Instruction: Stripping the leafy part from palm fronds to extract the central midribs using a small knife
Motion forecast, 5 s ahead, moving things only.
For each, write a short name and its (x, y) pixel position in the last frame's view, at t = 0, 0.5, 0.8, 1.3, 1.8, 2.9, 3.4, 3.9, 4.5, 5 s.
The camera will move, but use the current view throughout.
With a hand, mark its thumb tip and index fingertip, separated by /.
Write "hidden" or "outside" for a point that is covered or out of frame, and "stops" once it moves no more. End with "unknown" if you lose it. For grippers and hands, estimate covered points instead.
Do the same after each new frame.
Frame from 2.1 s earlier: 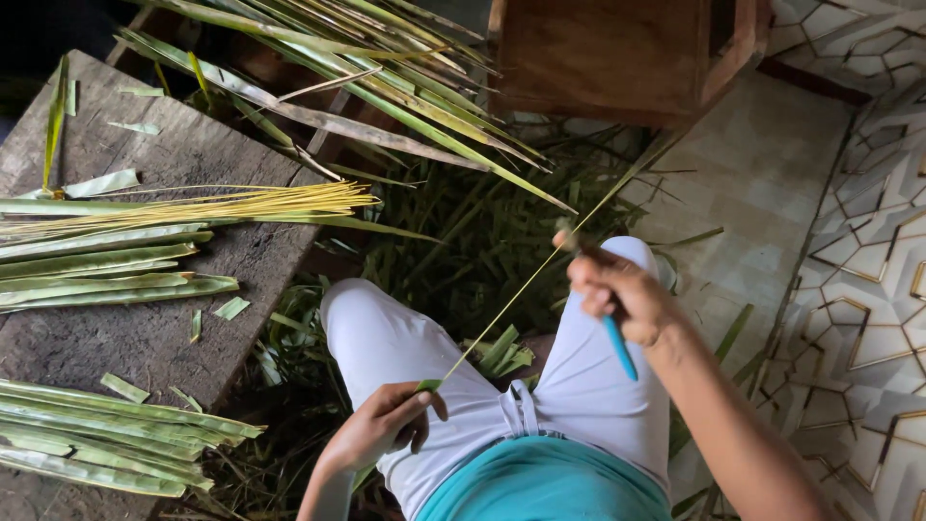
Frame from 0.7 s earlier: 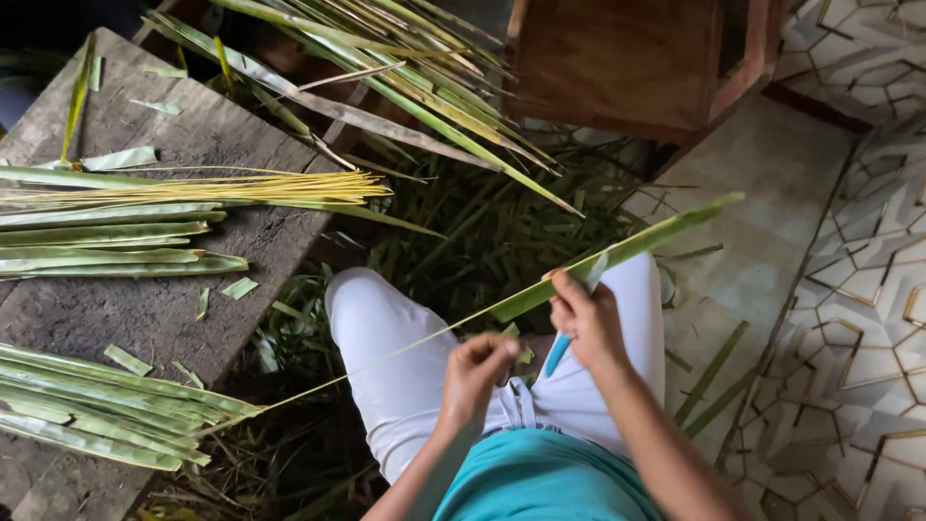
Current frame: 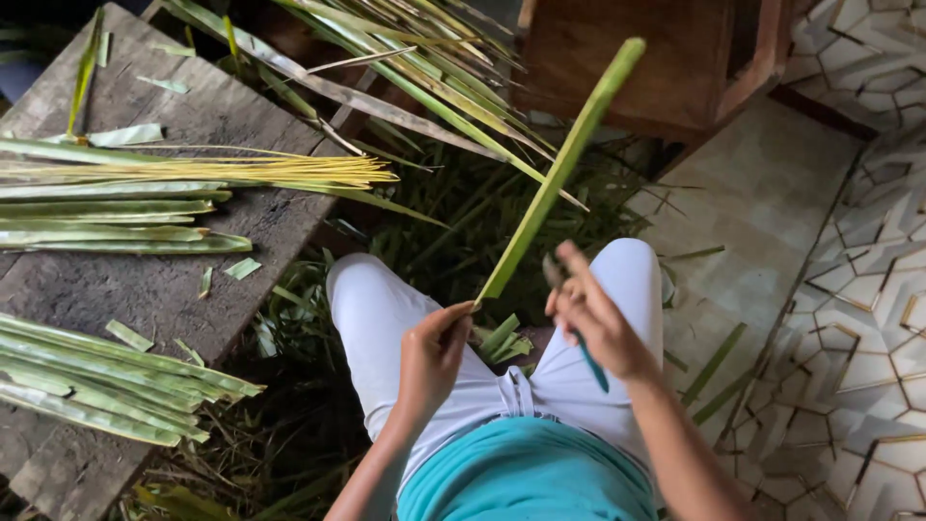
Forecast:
small knife with blue handle: (574, 326) (534, 364) (543, 362) (566, 321) (560, 326) (583, 318) (577, 328) (581, 331) (553, 348) (559, 308)
palm leaflet with thin yellow midrib: (506, 268) (533, 271) (540, 276) (534, 258) (541, 265) (563, 259) (554, 256) (558, 257) (553, 263) (535, 258)
left hand: (468, 324)/(476, 306) (496, 330)/(504, 329) (499, 333)/(508, 329) (487, 344)/(499, 336) (482, 343)/(492, 326) (490, 350)/(502, 341) (485, 355)/(497, 339) (480, 366)/(491, 347) (512, 318)/(522, 301) (480, 347)/(494, 334)
right hand: (561, 292)/(565, 247) (514, 349)/(501, 310) (523, 339)/(509, 313) (550, 285)/(533, 250) (544, 293)/(530, 260) (577, 284)/(561, 251) (567, 291)/(552, 278) (567, 291)/(556, 286) (534, 316)/(529, 310) (546, 274)/(535, 241)

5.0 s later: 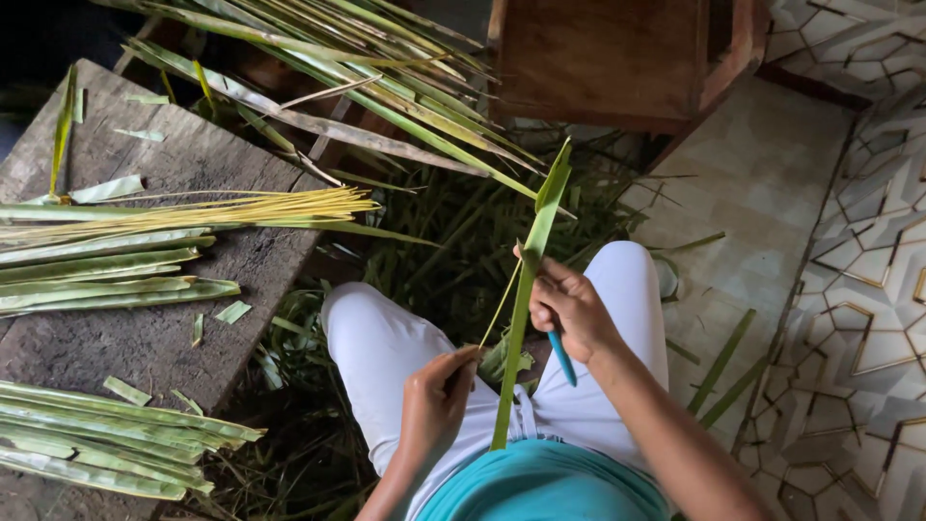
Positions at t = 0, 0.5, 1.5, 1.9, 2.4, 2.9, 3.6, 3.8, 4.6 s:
small knife with blue handle: (548, 320) (531, 321) (532, 344) (551, 339) (531, 387) (563, 328) (555, 334) (531, 377) (535, 362)
palm leaflet with thin yellow midrib: (518, 272) (504, 271) (460, 313) (517, 296) (513, 302) (526, 293) (516, 291) (510, 298) (510, 307)
left hand: (470, 369)/(483, 355) (458, 355)/(473, 341) (449, 351)/(455, 326) (479, 366)/(491, 357) (478, 367)/(482, 355) (475, 393)/(482, 380) (471, 377)/(477, 358) (466, 365)/(469, 349) (487, 352)/(492, 327)
right hand: (531, 287)/(517, 253) (513, 290)/(500, 261) (520, 314)/(522, 277) (540, 309)/(524, 276) (507, 360)/(490, 333) (553, 290)/(537, 263) (537, 296)/(520, 270) (510, 343)/(488, 313) (515, 338)/(505, 300)

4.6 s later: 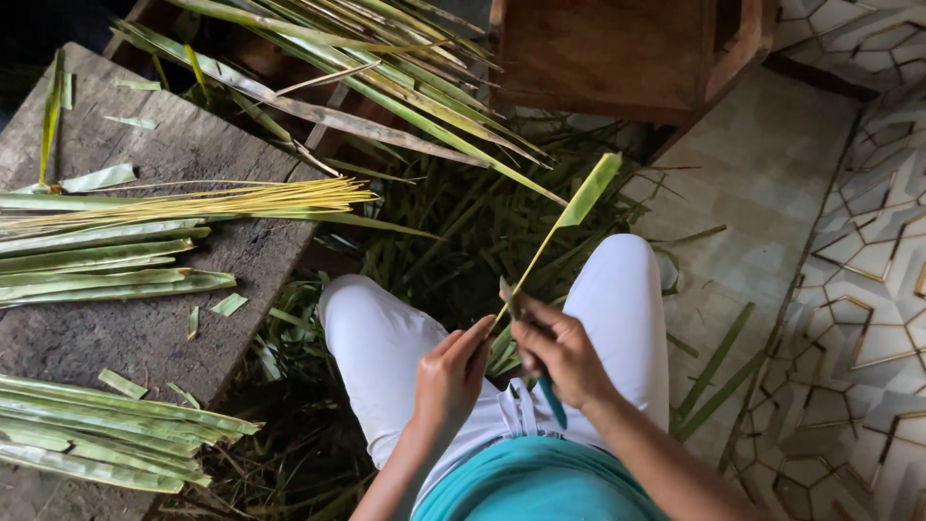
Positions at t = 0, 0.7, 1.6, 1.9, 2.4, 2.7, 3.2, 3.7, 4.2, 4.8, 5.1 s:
small knife with blue handle: (534, 356) (583, 308) (558, 345) (563, 337) (535, 365) (543, 363) (548, 323) (520, 371) (535, 334) (537, 369) (558, 332)
palm leaflet with thin yellow midrib: (509, 300) (520, 304) (506, 305) (507, 322) (494, 322) (503, 325) (487, 335) (470, 316) (476, 335) (496, 324) (493, 340)
left hand: (486, 345)/(491, 320) (483, 369)/(490, 360) (472, 371)/(484, 360) (465, 395)/(481, 384) (490, 353)/(488, 324) (488, 354)/(496, 333) (467, 378)/(475, 358) (461, 349)/(462, 331) (460, 373)/(469, 355) (483, 349)/(492, 336) (480, 366)/(489, 353)
right hand: (515, 331)/(504, 293) (573, 267)/(563, 231) (542, 305)/(522, 269) (549, 300)/(532, 267) (513, 340)/(503, 296) (523, 343)/(514, 295) (529, 294)/(524, 241) (493, 346)/(475, 306) (520, 301)/(500, 274) (515, 339)/(496, 307) (542, 296)/(525, 272)

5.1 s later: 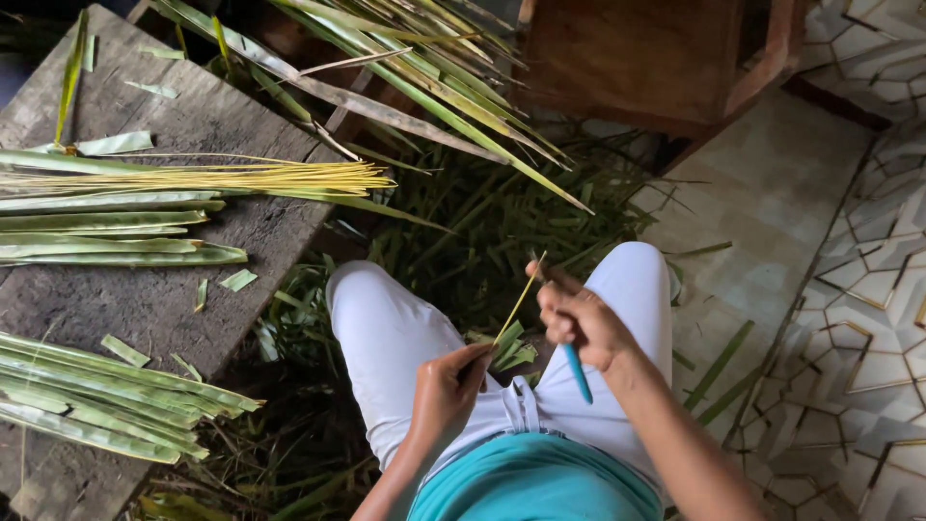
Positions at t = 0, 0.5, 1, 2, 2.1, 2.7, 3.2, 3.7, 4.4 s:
small knife with blue handle: (564, 331) (563, 327) (539, 360) (530, 359) (536, 353) (552, 336) (544, 337) (539, 361) (568, 319)
palm leaflet with thin yellow midrib: (499, 336) (472, 334) (488, 332) (489, 325) (487, 328) (469, 335) (482, 337) (478, 324) (477, 336)
left hand: (485, 362)/(495, 349) (461, 365)/(465, 350) (474, 362)/(479, 347) (478, 354)/(479, 338) (475, 357)/(477, 341) (455, 366)/(457, 350) (467, 367)/(470, 352) (466, 348)/(471, 337) (467, 363)/(470, 350)
right hand: (551, 295)/(534, 270) (550, 286)/(537, 258) (521, 324)/(499, 301) (509, 331)/(491, 303) (516, 323)/(497, 300) (533, 314)/(520, 273) (528, 304)/(512, 277) (513, 336)/(500, 293) (558, 280)/(541, 247)

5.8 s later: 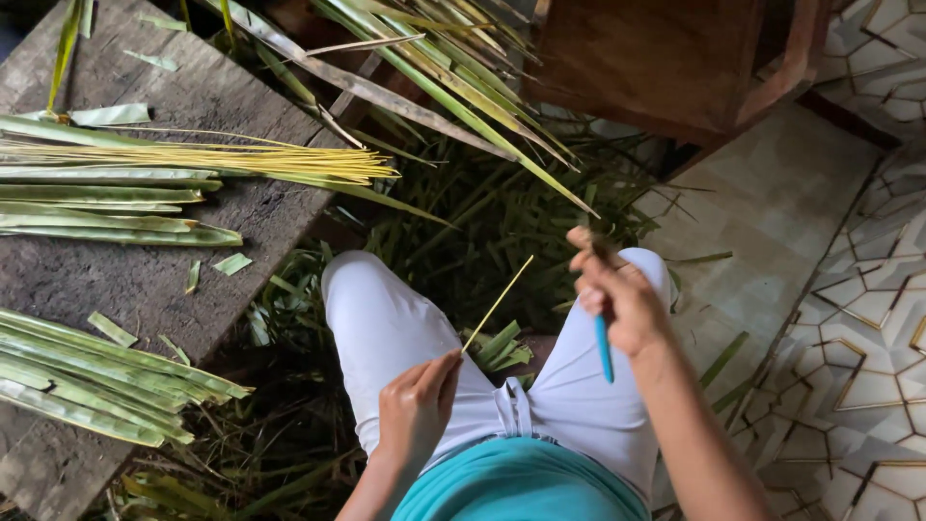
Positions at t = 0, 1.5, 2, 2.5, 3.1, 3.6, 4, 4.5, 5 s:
small knife with blue handle: (598, 304) (559, 331) (531, 321) (531, 340) (531, 340) (524, 353) (537, 363) (550, 355) (556, 347)
palm leaflet with thin yellow midrib: (470, 340) (221, 148) hidden hidden hidden hidden hidden hidden hidden
long green palm leaflet: hidden hidden hidden (26, 368) (35, 332) outside (508, 112) (673, 144) (663, 138)
left hand: (453, 366)/(456, 354) (288, 171)/(290, 152) (298, 285)/(280, 258) (225, 400)/(238, 391) (236, 343)/(220, 330) (277, 357)/(290, 350) (462, 325)/(471, 304) (522, 323)/(524, 323) (509, 330)/(515, 345)
right hand: (592, 260)/(575, 236) (549, 300)/(534, 288) (516, 277)/(519, 292) (520, 293)/(522, 311) (529, 302)/(515, 292) (517, 312)/(498, 299) (520, 347)/(502, 294) (527, 331)/(523, 333) (527, 348)/(512, 309)

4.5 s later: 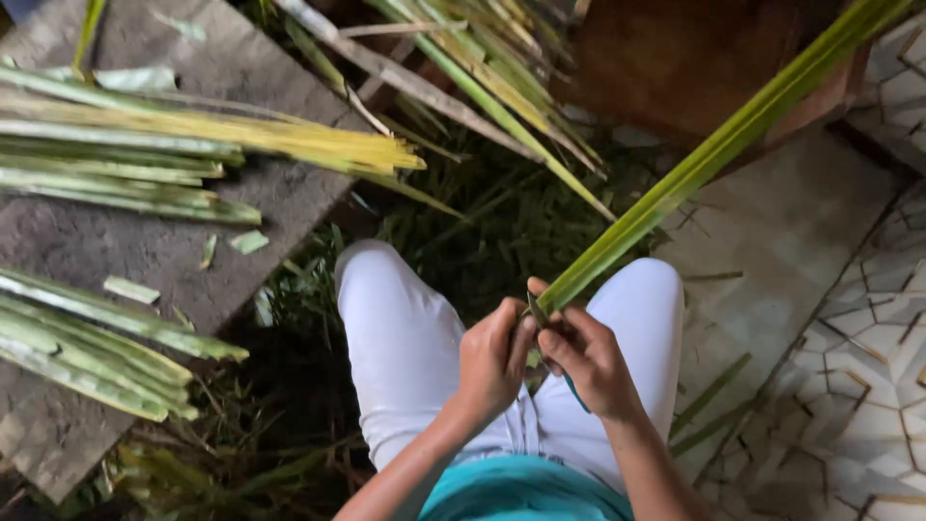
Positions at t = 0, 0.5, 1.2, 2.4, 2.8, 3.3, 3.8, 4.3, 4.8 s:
small knife with blue handle: (558, 356) (564, 348) (562, 363) (568, 346) (555, 326) (553, 294) (528, 284) (528, 264) (487, 310)
long green palm leaflet: (709, 156) (698, 149) (640, 165) (626, 169) (602, 165) (578, 161) (538, 168) (510, 204) (462, 254)
left hand: (532, 322)/(534, 321) (518, 327)/(523, 343) (510, 333)/(508, 349) (498, 350)/(502, 356) (485, 353)/(492, 329) (480, 328)/(491, 319) (483, 287)/(471, 286) (455, 315)/(460, 311) (452, 293)/(454, 295)
right hand: (538, 330)/(533, 332) (535, 347)/(524, 307) (541, 336)/(526, 309) (559, 306)/(552, 287) (548, 286)/(540, 257) (545, 257)/(536, 236) (520, 233)/(517, 229) (524, 214)/(522, 207) (479, 265)/(473, 274)

